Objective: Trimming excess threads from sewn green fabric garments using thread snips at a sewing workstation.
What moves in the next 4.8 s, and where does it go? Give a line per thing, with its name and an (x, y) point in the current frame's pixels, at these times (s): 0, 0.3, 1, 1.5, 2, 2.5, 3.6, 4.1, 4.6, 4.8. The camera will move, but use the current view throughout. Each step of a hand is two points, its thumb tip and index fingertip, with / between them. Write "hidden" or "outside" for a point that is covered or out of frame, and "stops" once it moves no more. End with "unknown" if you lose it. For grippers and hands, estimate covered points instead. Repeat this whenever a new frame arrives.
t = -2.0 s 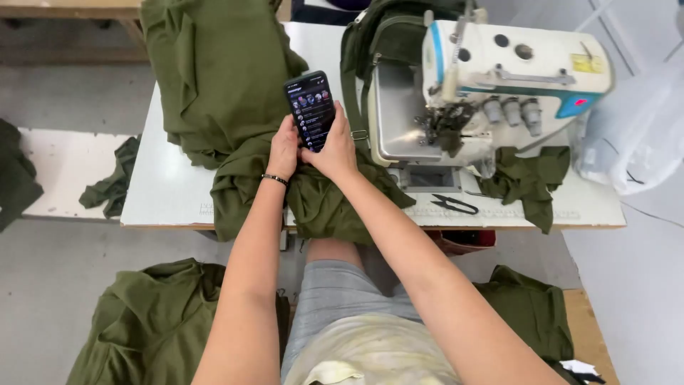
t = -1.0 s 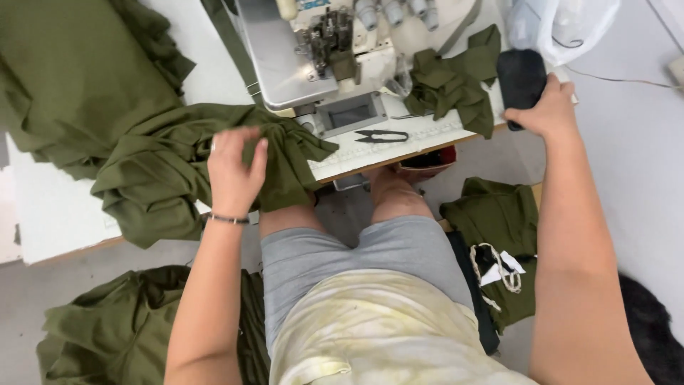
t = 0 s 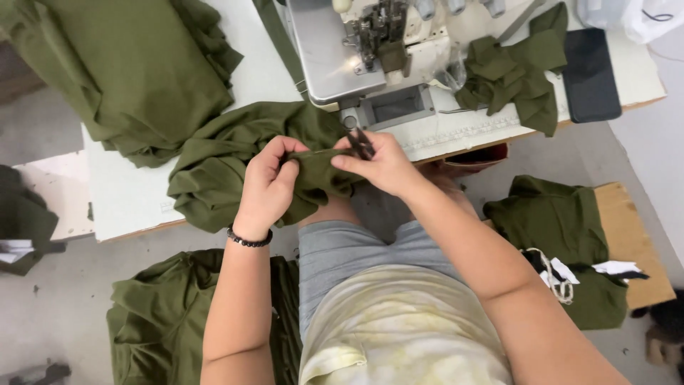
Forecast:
black thread snips: (360, 144) (362, 149) (347, 178) (352, 179) (381, 158) (364, 173) (380, 131) (397, 108) (354, 157) (364, 156)
left hand: (289, 163)/(306, 154) (312, 172)/(315, 168) (318, 170)/(321, 165) (324, 177)/(324, 170) (329, 177)/(329, 173) (338, 181)/(335, 175) (337, 179)/(340, 162) (322, 163)/(301, 137) (317, 179)/(311, 149) (316, 173)/(315, 168)
right hand: (330, 160)/(332, 145) (341, 159)/(339, 155) (338, 175)/(327, 165) (341, 176)/(331, 170) (375, 126)/(362, 151) (350, 174)/(349, 175) (361, 147)/(360, 147) (375, 121)/(373, 120) (328, 180)/(329, 166) (331, 175)/(338, 166)

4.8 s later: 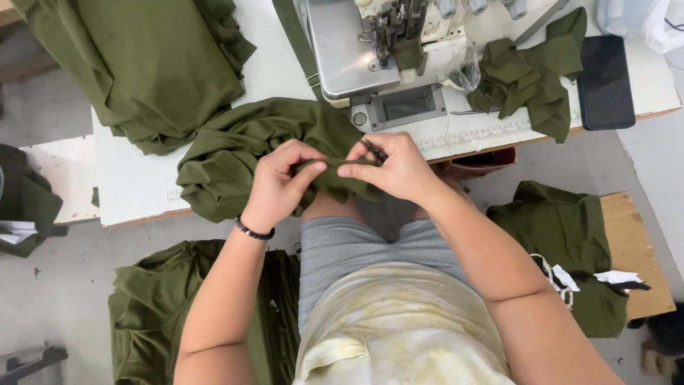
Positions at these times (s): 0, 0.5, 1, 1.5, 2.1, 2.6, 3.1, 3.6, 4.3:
black thread snips: (375, 152) (397, 133) (381, 142) (371, 151) (363, 180) (366, 178) (366, 171) (362, 136) (352, 147)
olive green garment: (265, 150) (268, 150) (267, 151) (269, 153) (278, 153) (279, 154) (280, 153) (257, 161) (260, 162)
left hand: (326, 166)/(325, 161) (340, 172)/(341, 167) (335, 170)/(338, 166) (326, 166)/(331, 161) (323, 167)/(328, 163) (329, 169)/(334, 165) (337, 174)/(338, 172) (332, 166)/(334, 162) (334, 175)/(338, 175)
right hand: (341, 169)/(349, 161) (362, 147)/(367, 149) (347, 174)/(365, 156) (379, 153)/(365, 147) (350, 176)/(341, 165) (353, 172)/(345, 168) (348, 166)/(348, 166) (347, 161)/(349, 162) (340, 163)/(336, 170)

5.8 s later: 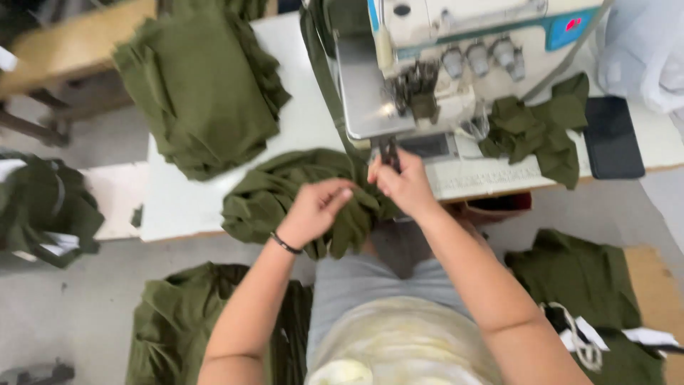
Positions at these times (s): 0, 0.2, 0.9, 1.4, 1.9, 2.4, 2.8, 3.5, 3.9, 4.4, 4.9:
black thread snips: (389, 156) (392, 171) (400, 172) (398, 176) (401, 175) (367, 211) (367, 211) (365, 212) (366, 213) (358, 215) (355, 217)
left hand: (349, 191)/(356, 186) (347, 190)/(357, 188) (352, 194)/(356, 193) (344, 211)/(341, 210) (339, 201)/(344, 198) (339, 200)/(346, 196) (341, 204)/(348, 199) (344, 204)/(348, 198) (346, 205)/(350, 200) (343, 213)/(343, 211) (339, 212)/(342, 212)
right hand: (375, 168)/(370, 177) (368, 188)/(361, 168) (365, 195)/(387, 184) (362, 190)/(383, 184) (384, 168)/(390, 168) (357, 210)/(349, 201) (357, 208)/(350, 202) (355, 209)/(347, 204) (354, 209)/(347, 205) (358, 215)/(350, 214) (359, 218)/(350, 213)

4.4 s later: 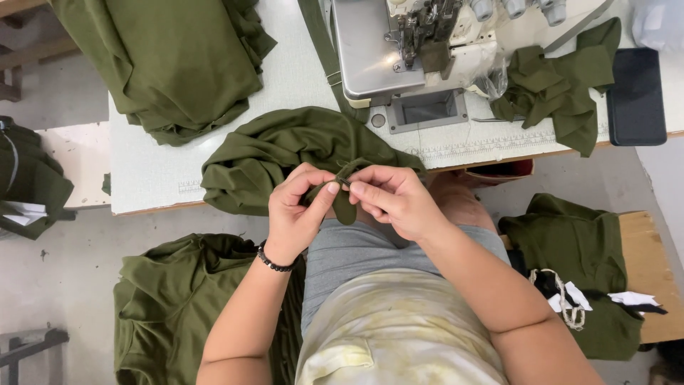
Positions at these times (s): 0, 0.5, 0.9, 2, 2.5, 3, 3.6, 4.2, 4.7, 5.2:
black thread snips: (355, 187) (352, 190) (351, 189) (379, 159) (357, 181) (355, 185) (345, 184) stops
left hand: (337, 186)/(338, 183) (334, 185)/(337, 184) (336, 187)/(340, 185) (320, 176)/(322, 174) (319, 172)/(324, 172) (321, 173)/(328, 172) (327, 178)/(332, 179) stops
right hand: (355, 187)/(345, 186) (356, 191)/(345, 185) (355, 189)/(347, 186) (355, 164)/(355, 163) (350, 183)/(340, 171) (344, 187)/(337, 175) (354, 180)/(340, 189) (349, 186)/(337, 184) stops

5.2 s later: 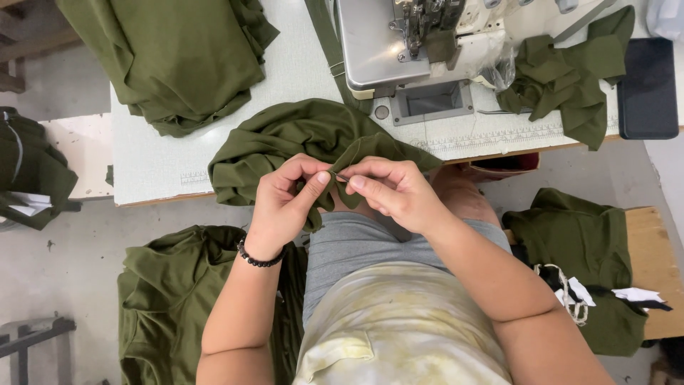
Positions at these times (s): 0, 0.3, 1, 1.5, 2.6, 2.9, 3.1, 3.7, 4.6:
black thread snips: (345, 180) (347, 179) (390, 145) (385, 156) (376, 180) (378, 178) (377, 174) (381, 172) (384, 156)
left hand: (329, 174)/(334, 172) (331, 175)/(336, 173) (327, 172)/(337, 173) (340, 171)/(344, 166) (336, 171)/(346, 167) (344, 172)/(349, 171) (349, 169)/(351, 169) (355, 178)/(353, 177) (336, 179)/(346, 167)
right hand: (354, 181)/(342, 177) (355, 180)/(343, 177) (360, 155)/(362, 117) (363, 158)/(364, 130) (364, 175)/(355, 170) (365, 174)/(360, 178) (373, 154)/(366, 166) (364, 170)/(367, 173) (358, 174)/(358, 148)

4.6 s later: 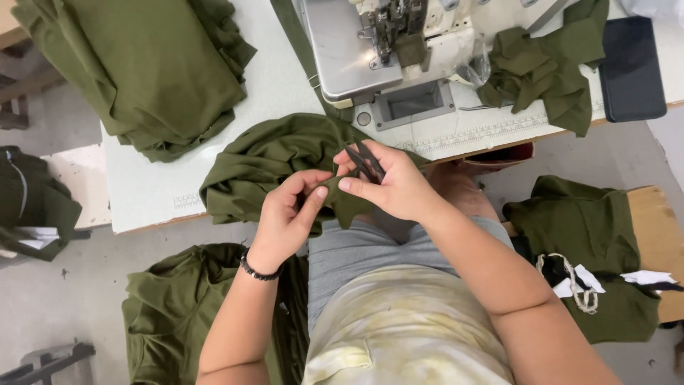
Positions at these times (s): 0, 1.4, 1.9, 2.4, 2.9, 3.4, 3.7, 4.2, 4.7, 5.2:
black thread snips: (366, 164) (361, 198) (364, 195) (360, 191) (419, 135) (367, 170) (412, 122) (375, 161) (362, 163) (357, 189)
left hand: (321, 191)/(329, 178) (328, 193)/(331, 192) (338, 193)/(339, 191) (340, 190)/(337, 191) (308, 175)/(315, 164) (332, 195)/(327, 176) (321, 186)/(328, 180) (324, 182)/(324, 183) (327, 183)/(328, 178) (323, 179)/(325, 173)
right hand: (341, 184)/(339, 158) (346, 197)/(342, 200) (358, 179)/(359, 195) (352, 182)/(344, 181) (391, 150)/(392, 148) (337, 179)/(341, 175) (408, 100)/(393, 120) (340, 172)/(362, 176) (369, 163)/(358, 158) (347, 188)/(335, 176)

